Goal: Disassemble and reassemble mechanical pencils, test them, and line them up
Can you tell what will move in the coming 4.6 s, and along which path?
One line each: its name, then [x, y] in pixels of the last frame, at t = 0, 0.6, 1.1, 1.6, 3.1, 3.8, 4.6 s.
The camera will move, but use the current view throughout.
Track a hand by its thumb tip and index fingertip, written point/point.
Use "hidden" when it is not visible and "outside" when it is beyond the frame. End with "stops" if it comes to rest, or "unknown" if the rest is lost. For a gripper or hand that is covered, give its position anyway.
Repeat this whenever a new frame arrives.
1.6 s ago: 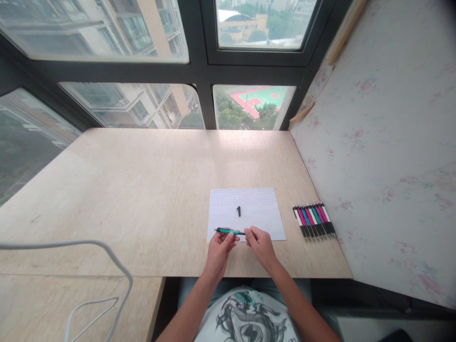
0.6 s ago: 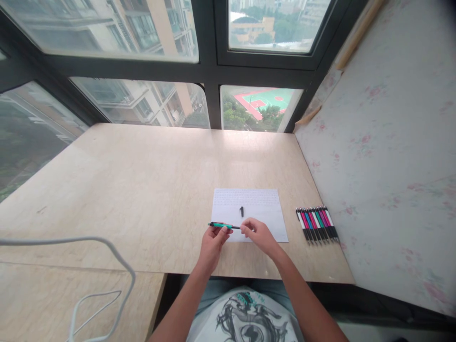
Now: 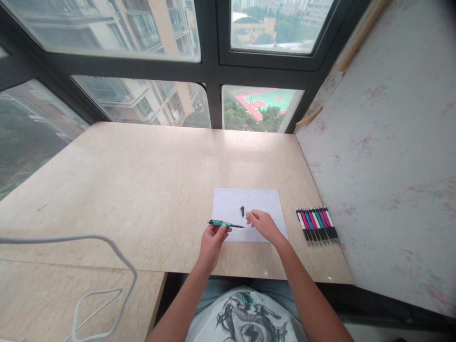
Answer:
green mechanical pencil: [223, 224] [218, 221] [221, 214] [227, 217] [230, 217] stops
black pencil grip sleeve: [243, 212] [248, 209] [252, 217] [246, 219] stops
small metal pencil tip cone: [241, 209] [241, 209] [241, 209] [241, 209] [255, 215] [249, 218] [250, 220]
left hand: [226, 226]/[224, 225] [221, 222]/[219, 222] [223, 215]/[221, 215] [230, 219]/[228, 218] stops
right hand: [245, 215]/[245, 223] [254, 214]/[250, 208] [258, 219]/[256, 217] [252, 221]/[250, 220] [256, 217]/[255, 215] [250, 219]/[249, 218] [253, 216]/[250, 227]

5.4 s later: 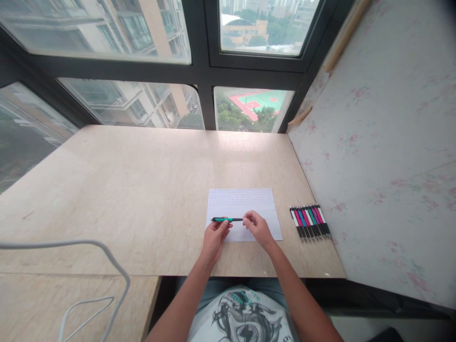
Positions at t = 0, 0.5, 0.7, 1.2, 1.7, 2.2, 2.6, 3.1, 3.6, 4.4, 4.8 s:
green mechanical pencil: [227, 219] [226, 219] [228, 219] [254, 209] [254, 210] [254, 211] [255, 211] [257, 210] [256, 212] [279, 210] [280, 206]
black pencil grip sleeve: [237, 219] [237, 219] [238, 219] [247, 218] [248, 219] [248, 220] [249, 219] [250, 218] [249, 219] [269, 209] [269, 200]
small metal pencil tip cone: [244, 219] [243, 221] [243, 222] [243, 223] [244, 224] [244, 226] [245, 224] [245, 223] [245, 225] [262, 209] [265, 197]
left hand: [228, 221]/[226, 220] [228, 221]/[226, 220] [230, 221]/[228, 220] [215, 218]/[217, 219] [212, 221]/[213, 223] [212, 221]/[213, 223] [212, 221]/[213, 223] [212, 221]/[213, 223] [212, 222]/[213, 224] [222, 228]/[223, 219] [219, 225]/[219, 214]
right hand: [244, 218]/[245, 222] [245, 218]/[243, 222] [240, 223]/[236, 217] [252, 212]/[252, 204] [258, 208]/[263, 196] [258, 210]/[265, 196] [259, 210]/[266, 195] [261, 209]/[270, 196] [260, 210]/[266, 197] [280, 206]/[282, 211] [274, 200]/[270, 199]

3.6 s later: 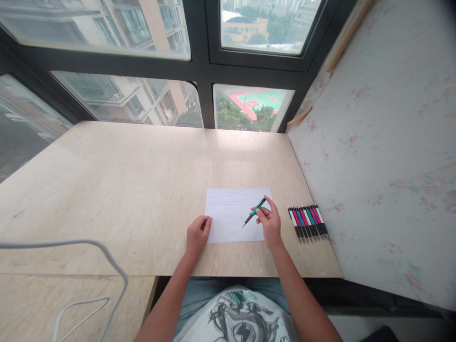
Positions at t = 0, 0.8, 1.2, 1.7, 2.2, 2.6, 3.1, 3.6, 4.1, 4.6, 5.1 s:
green mechanical pencil: [254, 212] [278, 211] [279, 206] [276, 199] [276, 199] [274, 198] [275, 198] [275, 198] [285, 199] [275, 202] [254, 206]
black pencil grip sleeve: [248, 219] [268, 210] [268, 200] hidden hidden hidden hidden hidden hidden [265, 207] [252, 217]
small metal pencil tip cone: [244, 225] [261, 209] [264, 197] hidden hidden hidden hidden hidden hidden [260, 209] [251, 223]
left hand: [210, 221]/[211, 223] [220, 228]/[221, 219] [217, 224]/[218, 214] stops
right hand: [259, 210]/[265, 197] [279, 206]/[281, 211] [273, 200]/[268, 199] [269, 192]/[270, 202] [266, 193]/[269, 202] [265, 192]/[267, 201] [266, 192]/[269, 202] [267, 192]/[270, 202] [276, 191]/[271, 198] [267, 197]/[272, 189] [250, 203]/[256, 191]

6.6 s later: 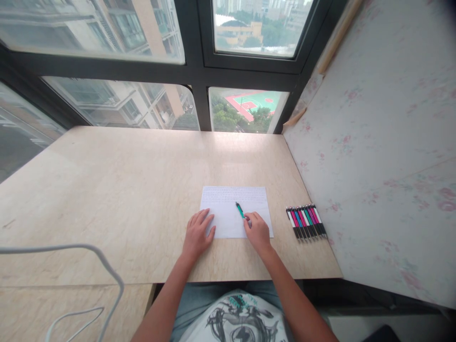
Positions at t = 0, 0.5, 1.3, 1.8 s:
green mechanical pencil: [242, 214] [239, 217] [289, 220] [288, 219]
right hand: [247, 220]/[243, 217] [242, 222]/[242, 218] [291, 225]/[293, 228] [291, 225]/[293, 227]

